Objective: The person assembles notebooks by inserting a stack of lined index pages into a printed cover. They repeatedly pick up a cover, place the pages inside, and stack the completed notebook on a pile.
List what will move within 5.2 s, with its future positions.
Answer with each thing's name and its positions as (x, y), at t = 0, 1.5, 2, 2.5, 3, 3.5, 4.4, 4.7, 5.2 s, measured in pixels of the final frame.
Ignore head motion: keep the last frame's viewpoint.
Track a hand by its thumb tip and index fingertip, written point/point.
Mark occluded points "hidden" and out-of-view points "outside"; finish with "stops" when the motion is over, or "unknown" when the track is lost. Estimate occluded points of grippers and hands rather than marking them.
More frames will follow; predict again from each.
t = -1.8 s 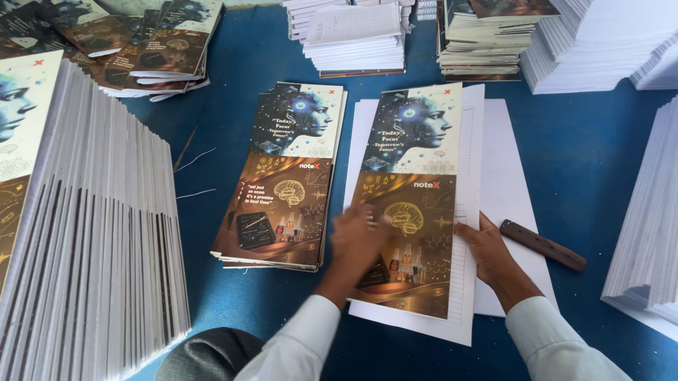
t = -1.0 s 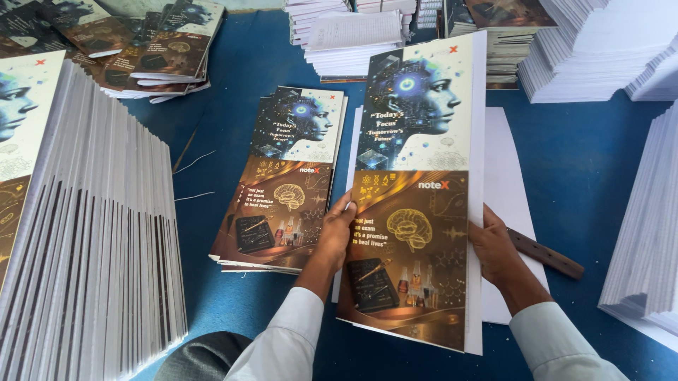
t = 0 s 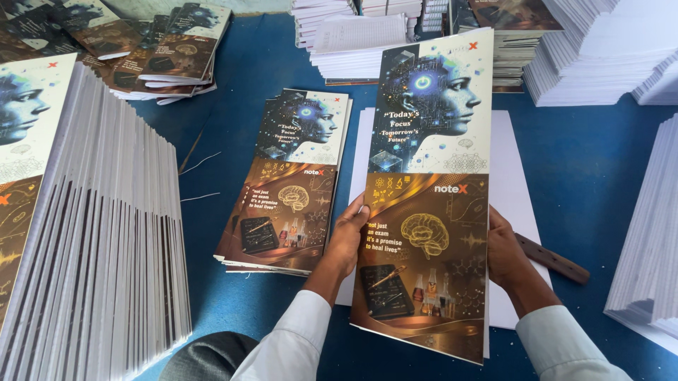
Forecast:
printed noteX notebook cover: (428, 190) (425, 207) (419, 228) (419, 231) (419, 196) (372, 200) outside outside outside
left hand: (366, 207)/(369, 193) (382, 220)/(387, 215) (381, 237)/(385, 234) (382, 235)/(383, 227) (372, 206)/(370, 188) (311, 213)/(310, 175) outside outside outside
right hand: (462, 225)/(458, 202) (460, 231)/(453, 219) (451, 238)/(446, 236) (454, 228)/(452, 233) (461, 208)/(457, 193) (441, 206)/(423, 196) (423, 242)/(432, 239) (419, 253)/(438, 242) (418, 260)/(440, 244)

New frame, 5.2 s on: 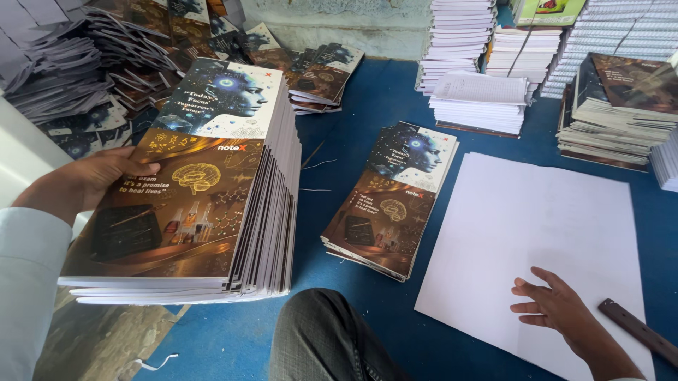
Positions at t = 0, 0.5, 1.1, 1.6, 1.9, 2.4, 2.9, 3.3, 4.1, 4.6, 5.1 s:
left hand: (160, 167)/(164, 159) (162, 167)/(153, 171) (207, 141)/(201, 122) (398, 174)/(395, 157) (452, 239)/(446, 227) (429, 269)/(434, 262) (441, 267)/(430, 259) (446, 265)/(439, 267) (449, 265)/(442, 268) stops
right hand: (520, 279)/(539, 276) (515, 284)/(536, 277) (516, 282)/(537, 276) (519, 284)/(541, 278) (520, 287)/(541, 280) (508, 294)/(528, 279) (467, 328)/(479, 290) (477, 315)/(489, 286) (675, 291)/outside outside outside

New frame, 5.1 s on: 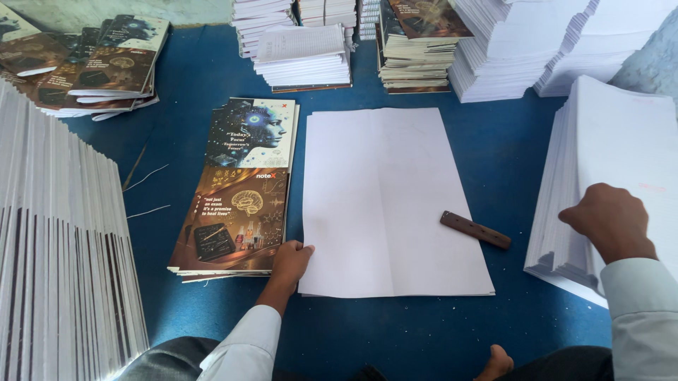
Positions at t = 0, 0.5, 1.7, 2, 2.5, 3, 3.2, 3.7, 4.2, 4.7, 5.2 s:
folded white index sheet: (386, 196) (384, 195) (379, 195) (377, 195) (355, 203) (334, 207) (332, 200) (329, 194) (333, 198) (344, 194) (331, 196)
stack of lined pages: (630, 185) (620, 190) (583, 187) (571, 171) (432, 186) (394, 196) (390, 195) (383, 195) (383, 195) (391, 194) (383, 193)
left hand: (312, 246)/(309, 252) (312, 246)/(310, 251) (301, 243)/(299, 245) (299, 242)/(294, 232) (287, 234)/(287, 220) (292, 229)/(297, 216) (295, 227)/(301, 214) (299, 224)/(310, 209) (304, 225)/(316, 210) (325, 207)/(324, 207) (308, 225)/(289, 220)
right hand: (566, 218)/(589, 216) (591, 207)/(619, 221) (620, 203)/(623, 210) (602, 178)/(614, 171) (459, 184)/(460, 171) (419, 194)/(422, 185) (414, 195)/(417, 186) (407, 196)/(411, 187) (406, 195)/(411, 186) (409, 198)/(413, 190) (409, 199)/(414, 193)

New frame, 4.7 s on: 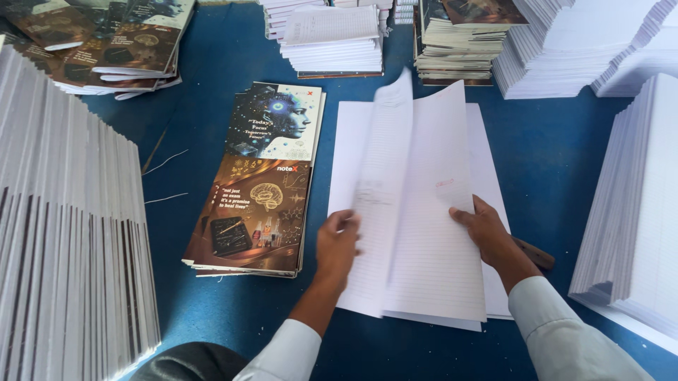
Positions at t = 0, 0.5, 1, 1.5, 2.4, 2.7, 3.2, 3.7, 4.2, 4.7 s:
folded white index sheet: (379, 201) (363, 202) (378, 187) (391, 199) (415, 200) (418, 199) (383, 218) (375, 221) (366, 208) (378, 198)
stack of lined pages: (436, 206) (426, 206) (429, 205) (438, 205) (456, 207) (459, 206) (420, 214) (415, 211) (412, 203) (433, 211)
left hand: (359, 216)/(356, 214) (336, 231)/(315, 224) (369, 201)/(378, 214) (374, 234)/(355, 222) (399, 239)/(397, 234) (390, 237)/(387, 225) (357, 217)/(363, 214) (359, 213)/(362, 192) (352, 200)/(323, 165) (368, 209)/(352, 172)
right hand: (452, 210)/(456, 199) (453, 210)/(457, 203) (452, 209)/(458, 202) (452, 210)/(455, 203) (450, 215)/(454, 203) (445, 219)/(451, 206) (430, 222)/(436, 208) (419, 223)/(424, 205) (420, 224)/(422, 206) (437, 207)/(428, 202)

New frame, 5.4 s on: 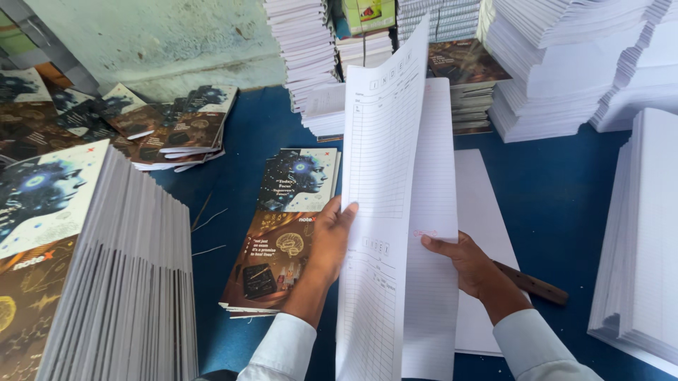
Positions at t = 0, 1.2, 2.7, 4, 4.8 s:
folded white index sheet: (379, 228) (403, 225) (401, 227) (395, 209) (396, 231)
stack of lined pages: (429, 228) (403, 225) (401, 227) (395, 209) (396, 231)
left hand: (355, 205)/(360, 198) (356, 200)/(362, 195) (349, 192)/(362, 192) (361, 216)/(365, 208) (362, 207)/(360, 205)
right hand: (422, 238)/(419, 237) (429, 233)/(418, 234) (426, 241)/(415, 241) (467, 205)/(427, 206) (422, 242)/(422, 233)

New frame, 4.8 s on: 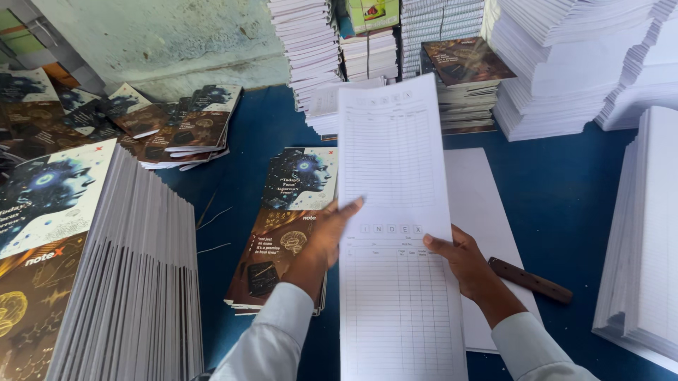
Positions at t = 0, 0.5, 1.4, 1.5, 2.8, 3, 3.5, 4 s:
folded white index sheet: (397, 228) (411, 253) (411, 262) (414, 260) (412, 255) (414, 255) (416, 251) (430, 256)
stack of lined pages: (397, 228) (411, 253) (411, 262) (414, 260) (412, 255) (414, 255) (416, 251) (430, 256)
printed noteX notebook cover: (288, 222) (288, 222) (288, 222) (288, 222) (289, 224) (293, 224) (313, 221) (365, 227)
left hand: (364, 204)/(362, 202) (373, 290)/(378, 293) (378, 293)/(382, 298) (373, 281)/(375, 290) (315, 269)/(312, 273) (320, 261)/(316, 268) (330, 252)/(328, 258) (388, 271)/(383, 279)
right hand: (424, 238)/(424, 230) (435, 255)/(439, 250) (435, 279)/(440, 273) (439, 273)/(442, 266) (438, 270)/(444, 265) (441, 270)/(447, 265) (444, 269)/(450, 262) (454, 270)/(458, 263)

